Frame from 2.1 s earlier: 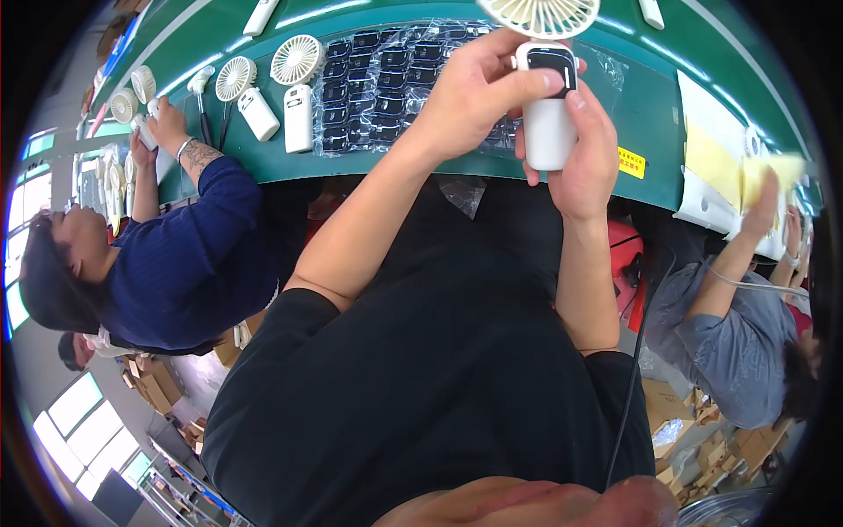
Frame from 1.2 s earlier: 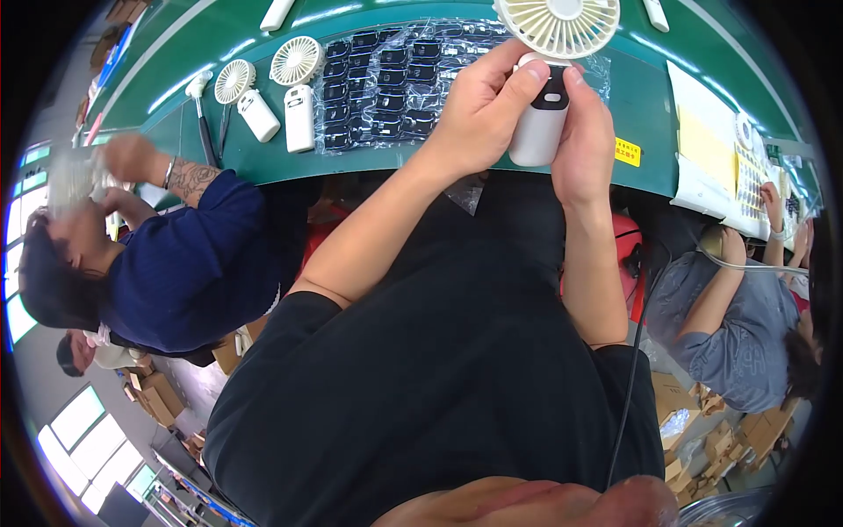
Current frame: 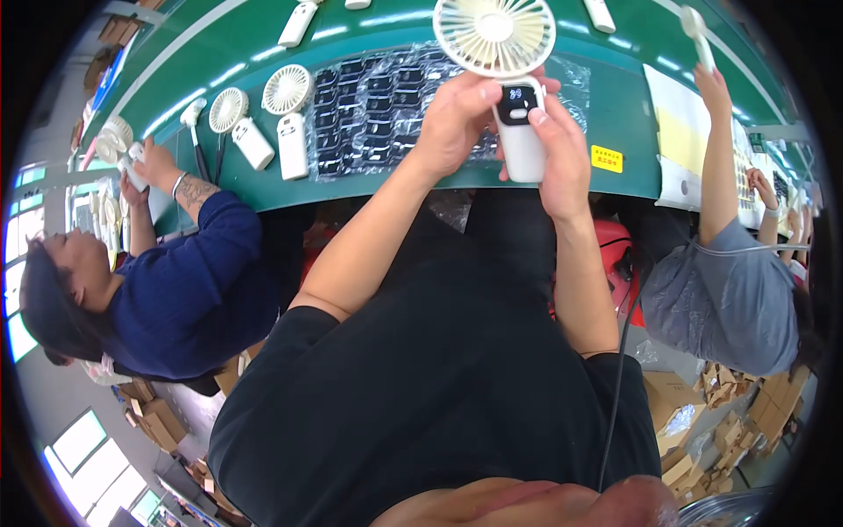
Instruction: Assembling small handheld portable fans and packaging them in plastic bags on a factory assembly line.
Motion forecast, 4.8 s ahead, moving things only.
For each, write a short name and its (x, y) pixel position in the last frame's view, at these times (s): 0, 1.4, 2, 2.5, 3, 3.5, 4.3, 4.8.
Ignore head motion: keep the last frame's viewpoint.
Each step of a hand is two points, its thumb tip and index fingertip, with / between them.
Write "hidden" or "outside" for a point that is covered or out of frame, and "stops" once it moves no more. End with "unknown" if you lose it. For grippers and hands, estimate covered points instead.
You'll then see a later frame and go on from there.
white handheld fan: (508, 82) hidden (639, 97) stops
white handheld fan: hidden outside (346, 66) (347, 69) (420, 70) (461, 80) (469, 94) (476, 81)
black display cover panel: hidden hidden hidden (441, 57) (450, 71) (473, 98) (472, 118) (480, 90)
left hand: (515, 90)/(533, 65) (438, 70)/(507, 60) (338, 56)/(361, 54) (346, 56)/(368, 56) (390, 55)/(412, 47) (464, 83)/(445, 46) (465, 94)/(459, 46) (466, 87)/(464, 53)
right hand: (539, 109)/(506, 95) outside (418, 71)/(403, 62) (453, 60)/(452, 49) (465, 67)/(467, 60) (485, 92)/(492, 89) (486, 92)/(462, 85) (501, 90)/(471, 86)

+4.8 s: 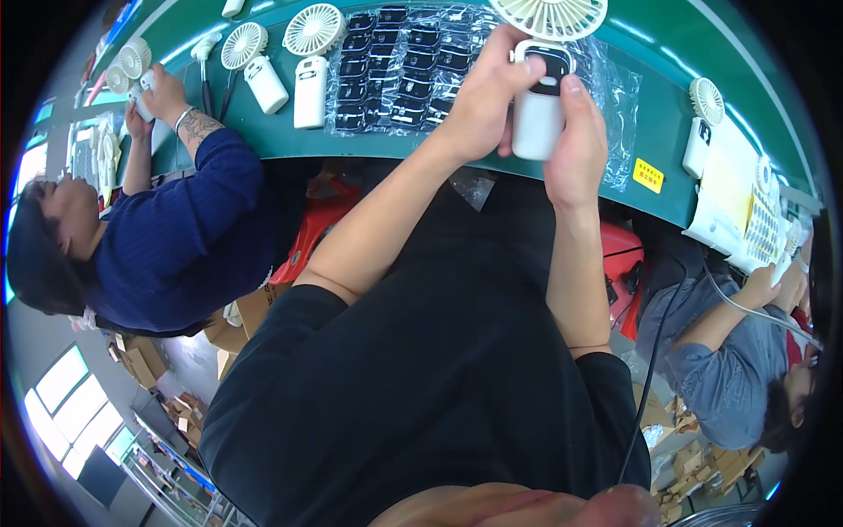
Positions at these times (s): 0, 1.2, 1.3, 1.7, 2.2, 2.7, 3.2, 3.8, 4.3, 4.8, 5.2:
white handheld fan: (544, 59) (534, 72) (542, 75) (541, 85) (559, 89) (575, 103) (592, 95) (722, 146) hidden hidden hidden
white handheld fan: hidden hidden hidden hidden hidden hidden hidden hidden (582, 62) (411, 23) (443, 15)
black display cover panel: (547, 71) (536, 84) (543, 89) (544, 99) (564, 105) (577, 113) (591, 116) hidden hidden hidden hidden
left hand: (533, 64)/(535, 26) (541, 59)/(557, 61) (557, 59)/(569, 63) (557, 82)/(564, 85) (558, 90)/(573, 80) (575, 134)/(584, 98) (607, 105)/(612, 103) (602, 93)/(608, 98) (575, 55)/(573, 43) (403, 4)/(417, 4) outside
right hand: (572, 79)/(536, 64) (551, 93)/(527, 86) (561, 93)/(534, 82) (564, 106)/(538, 93) (554, 118)/(544, 111) (589, 137)/(560, 119) (585, 133)/(577, 117) (703, 147)/(719, 158) (610, 102)/(623, 93) (460, 58)/(457, 39) (530, 30)/(532, 24)

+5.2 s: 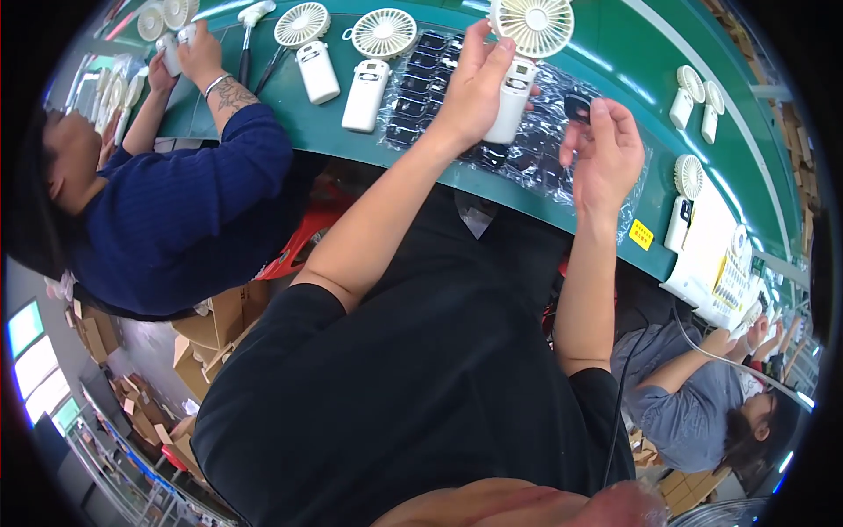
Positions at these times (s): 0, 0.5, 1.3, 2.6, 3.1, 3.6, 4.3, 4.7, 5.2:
white handheld fan: (520, 66) (579, 105) (572, 173) (523, 233) (551, 226) (544, 216) (538, 221) (537, 208) (588, 197)
black display cover panel: (577, 108) (581, 124) (564, 200) (526, 244) (554, 240) (542, 224) (536, 234) (537, 223) (587, 219)
left hand: (512, 46)/(508, 30) (584, 107)/(575, 58) (571, 190)/(573, 123) (550, 241)/(560, 230) (546, 226)/(569, 204) (534, 228)/(556, 206) (533, 234)/(553, 214) (534, 218)/(552, 204) (596, 207)/(600, 204)
right hand: (591, 105)/(592, 98) (590, 121)/(600, 111) (583, 195)/(592, 172) (541, 255)/(524, 233) (539, 251)/(531, 241) (554, 238)/(531, 223) (552, 244)/(526, 226) (548, 239)/(530, 215) (591, 231)/(585, 214)

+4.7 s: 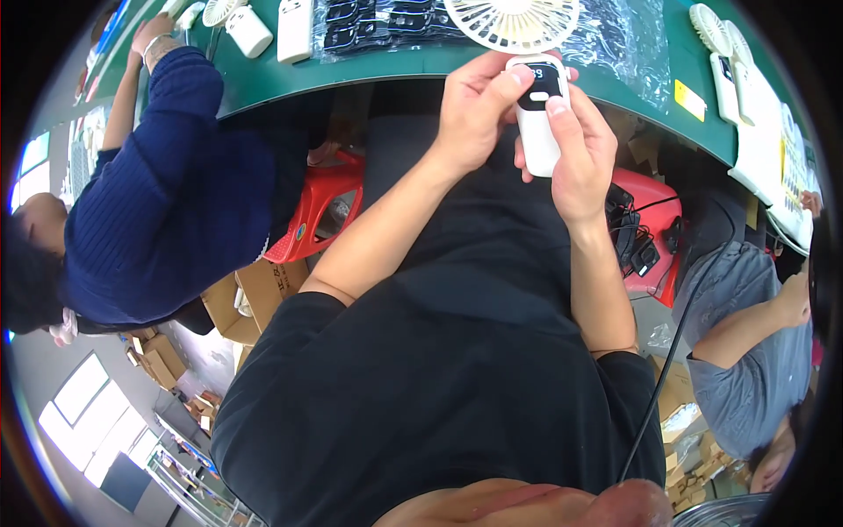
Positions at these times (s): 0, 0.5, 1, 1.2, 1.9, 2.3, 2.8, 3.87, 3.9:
white handheld fan: (529, 66) (595, 41) (741, 70) (744, 75) hidden hidden hidden hidden hidden
black display cover panel: (539, 86) (607, 71) hidden hidden hidden hidden hidden hidden hidden
black display cover panel: hidden hidden hidden hidden (446, 17) (475, 11) (508, 7) (510, 16) (511, 18)
left hand: (527, 74)/(551, 58) (609, 45)/(616, 50) (606, 78)/(616, 82) (593, 107)/(603, 103) outside outside outside outside outside
right hand: (560, 100)/(528, 82) (619, 85)/(604, 70) (728, 65)/(745, 76) (734, 81)/(749, 95) (465, 16)/outside (465, 15)/outside outside (524, 1)/outside (524, 3)/outside

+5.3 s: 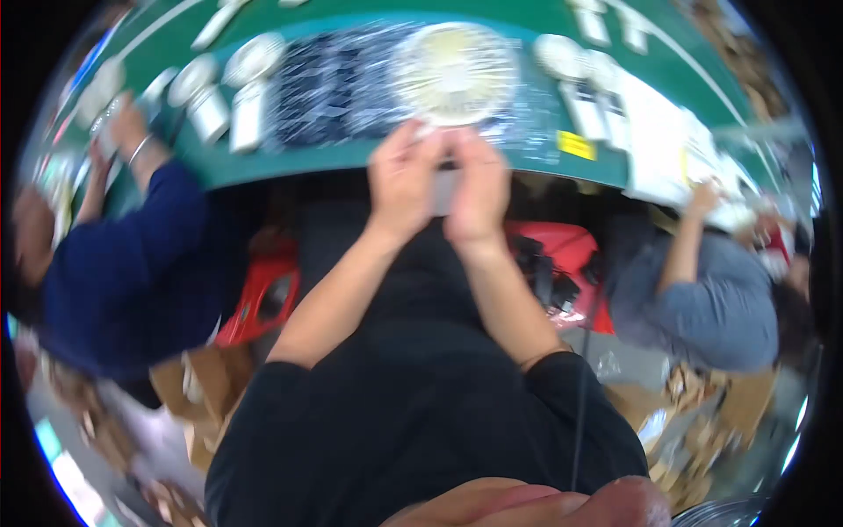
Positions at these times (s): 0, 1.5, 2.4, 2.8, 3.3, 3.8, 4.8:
white handheld fan: (448, 121) (432, 131) (446, 161) (436, 165) (425, 171) (435, 149) (631, 107)
black display cover panel: (447, 155) (440, 153) (451, 179) (444, 189) (433, 189) (449, 174) hidden
left hand: (432, 134)/(440, 120) (426, 141)/(441, 144) (457, 156)/(473, 165) (442, 162)/(465, 167) (452, 169)/(463, 168) (442, 157)/(461, 161) (500, 134)/(512, 136)
right hand: (460, 134)/(433, 134) (421, 169)/(422, 161) (457, 181)/(436, 178) (430, 193)/(430, 180) (447, 190)/(429, 181) (432, 187)/(431, 175) (632, 104)/(642, 107)

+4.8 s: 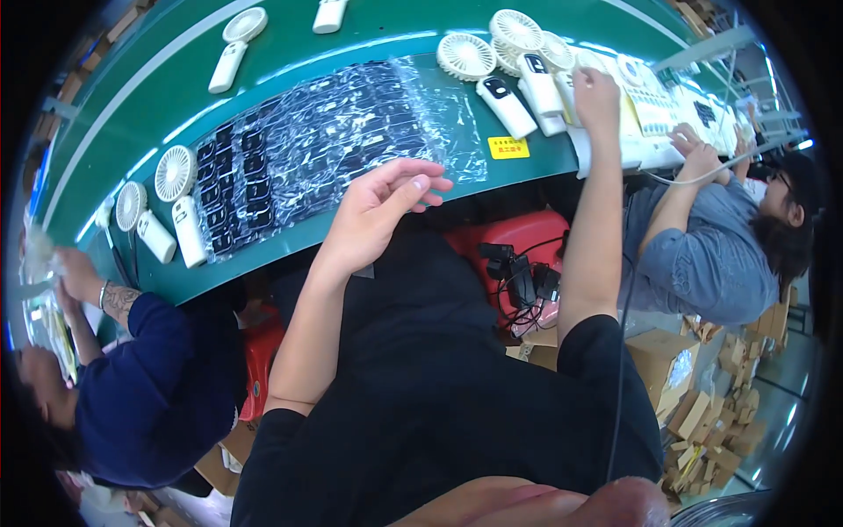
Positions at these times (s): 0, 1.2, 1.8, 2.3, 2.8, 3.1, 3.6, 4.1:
white handheld fan: hidden (221, 139) (224, 136) (270, 150) (281, 154) (291, 160) (287, 165) (295, 179)
black display cover panel: hidden hidden (290, 177) (314, 138) (330, 150) (340, 172) (306, 187) (310, 209)
left hand: (422, 178)/(439, 171) (205, 132)/(230, 116) (212, 125)/(231, 113) (248, 153)/(263, 130) (308, 154)/(288, 130) (321, 168)/(295, 133) (292, 177)/(274, 145) (290, 199)/(272, 153)
right hand: (566, 74)/(577, 73) (268, 204)/(259, 191) (289, 191)/(289, 176) (325, 130)/(323, 110) (342, 145)/(339, 127) (338, 160)/(336, 151) (311, 168)/(315, 155) (316, 180)/(296, 160)

